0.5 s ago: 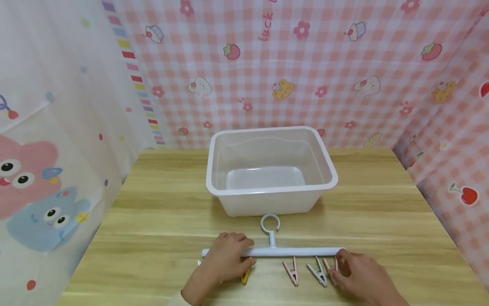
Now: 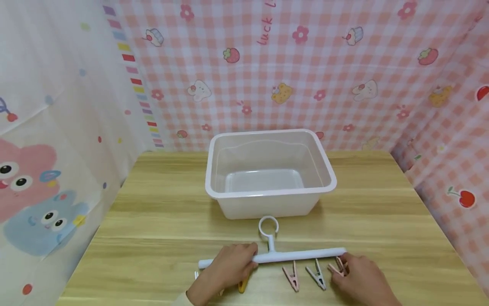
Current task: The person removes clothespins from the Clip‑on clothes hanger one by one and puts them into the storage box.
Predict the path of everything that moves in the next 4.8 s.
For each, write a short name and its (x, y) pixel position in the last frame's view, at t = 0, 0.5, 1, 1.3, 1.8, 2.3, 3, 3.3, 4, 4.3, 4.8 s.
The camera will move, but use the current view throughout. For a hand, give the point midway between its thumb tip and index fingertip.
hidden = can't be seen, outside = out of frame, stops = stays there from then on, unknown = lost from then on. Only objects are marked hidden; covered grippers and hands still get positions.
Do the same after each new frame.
white clip-on clothes hanger: (272, 257) (277, 246) (249, 215) (244, 214) (239, 217) (236, 220) (237, 222) (236, 222) stops
pink clothespin: (339, 269) (363, 244) (330, 200) (324, 198) (325, 196) (323, 200) (324, 203) (325, 202) (325, 203) (324, 207) (322, 208)
gray-blue clothespin: (317, 275) (336, 257) (307, 216) (300, 214) (295, 217) (292, 221) (295, 222) (294, 221) (292, 223) stops
pink clothespin: (292, 277) (305, 266) (276, 230) (270, 228) (265, 231) (262, 234) (264, 235) (264, 235) (262, 235) (261, 236) (259, 238)
left hand: (254, 256) (266, 246) (237, 225) (229, 224) (226, 223) (221, 227) (223, 230) (223, 230) (221, 231) stops
right hand: (330, 265) (349, 237) (319, 199) (309, 201) (312, 197) (308, 204) (313, 209) (309, 205) (309, 200) (310, 210) (311, 214)

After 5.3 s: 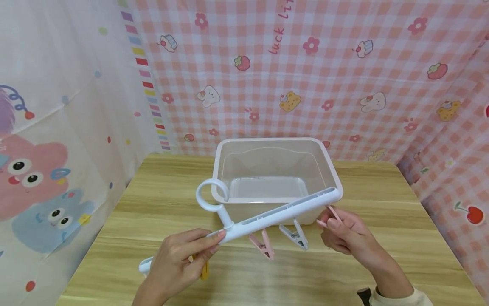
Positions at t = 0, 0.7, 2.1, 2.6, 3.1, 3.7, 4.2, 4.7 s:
white clip-on clothes hanger: (238, 229) (235, 231) (233, 229) (218, 228) (216, 229) (220, 228) stops
pink clothespin: (331, 218) (328, 214) (331, 205) (339, 188) (318, 150) (310, 144) (306, 147) (304, 191)
gray-blue clothespin: (296, 235) (292, 234) (287, 231) (269, 226) (268, 226) (271, 225) stops
pink clothespin: (264, 246) (261, 245) (259, 243) (245, 239) (243, 240) (246, 239) stops
left hand: (222, 237) (219, 237) (220, 237) (205, 237) (203, 239) (208, 236) unknown
right hand: (319, 223) (314, 217) (323, 202) (329, 190) (313, 160) (308, 152) (302, 154) (301, 150)

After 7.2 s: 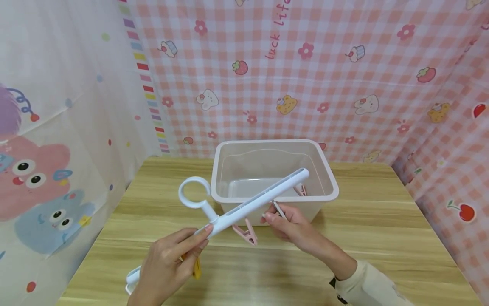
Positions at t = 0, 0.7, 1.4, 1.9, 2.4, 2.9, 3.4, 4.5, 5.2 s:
gray-blue clothespin: (276, 211) (282, 205) (283, 211) (283, 215) (284, 215) (285, 212) (286, 205) (284, 214) (285, 217)
right hand: (263, 218) (280, 207) (271, 218) (273, 223) (274, 224) (274, 217) (278, 208) (272, 219) (277, 226)

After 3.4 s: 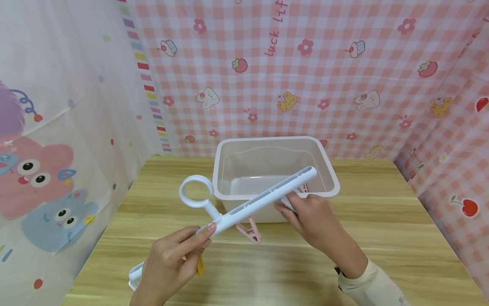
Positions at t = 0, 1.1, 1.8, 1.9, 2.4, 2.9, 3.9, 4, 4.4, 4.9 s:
gray-blue clothespin: (286, 202) (284, 211) (285, 214) (285, 214) (286, 212) (288, 205) (287, 206) (287, 207) (287, 211) (288, 215)
right hand: (279, 205) (273, 216) (277, 223) (276, 222) (273, 216) (278, 206) (277, 208) (275, 209) (274, 215) (277, 223)

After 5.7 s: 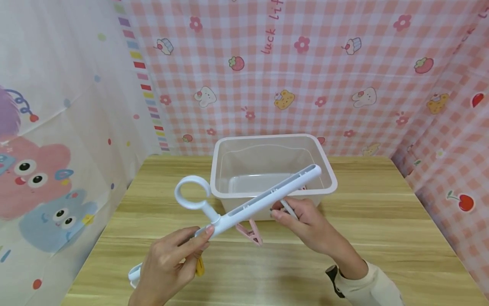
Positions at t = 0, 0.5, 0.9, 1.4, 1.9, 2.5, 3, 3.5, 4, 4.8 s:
white clip-on clothes hanger: (224, 223) (220, 221) (217, 221) (206, 216) (203, 216) (205, 216) (205, 215) (204, 215) (205, 214) (214, 219)
gray-blue clothespin: (285, 208) (279, 197) (276, 195) (286, 185) (294, 159) (290, 144) (292, 146) (287, 186) stops
pink clothespin: (252, 232) (247, 228) (244, 229) (233, 223) (229, 224) (231, 224) (231, 223) (230, 222) (232, 220) (243, 224)
left hand: (211, 233) (208, 231) (207, 231) (195, 227) (192, 229) (194, 228) (194, 227) (194, 227) (196, 226) (204, 230)
right hand: (271, 214) (275, 196) (277, 195) (287, 187) (297, 167) (290, 150) (292, 151) (289, 144) (273, 163) (242, 215)

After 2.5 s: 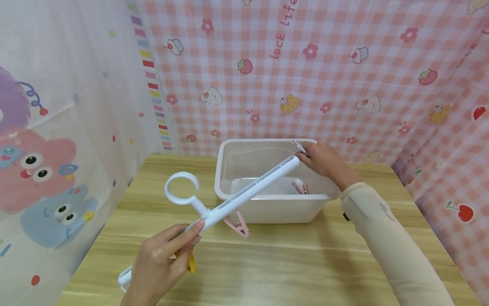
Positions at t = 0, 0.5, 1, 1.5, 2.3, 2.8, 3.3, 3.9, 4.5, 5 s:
white clip-on clothes hanger: (212, 217) (212, 216) (212, 216) (213, 214) (222, 219) stops
gray-blue clothespin: (300, 148) (302, 150) (296, 189) stops
pink clothespin: (238, 225) (238, 224) (238, 223) (239, 222) (249, 226) (253, 222) (257, 224) (258, 214) (257, 210) (257, 219)
left hand: (202, 228) (201, 227) (202, 228) (204, 226) (212, 230) (215, 232) (216, 232) (212, 231) stops
right hand: (295, 154) (296, 155) (294, 148) (279, 166) (249, 217) (240, 226) (243, 227) (250, 216) (252, 211) (246, 225)

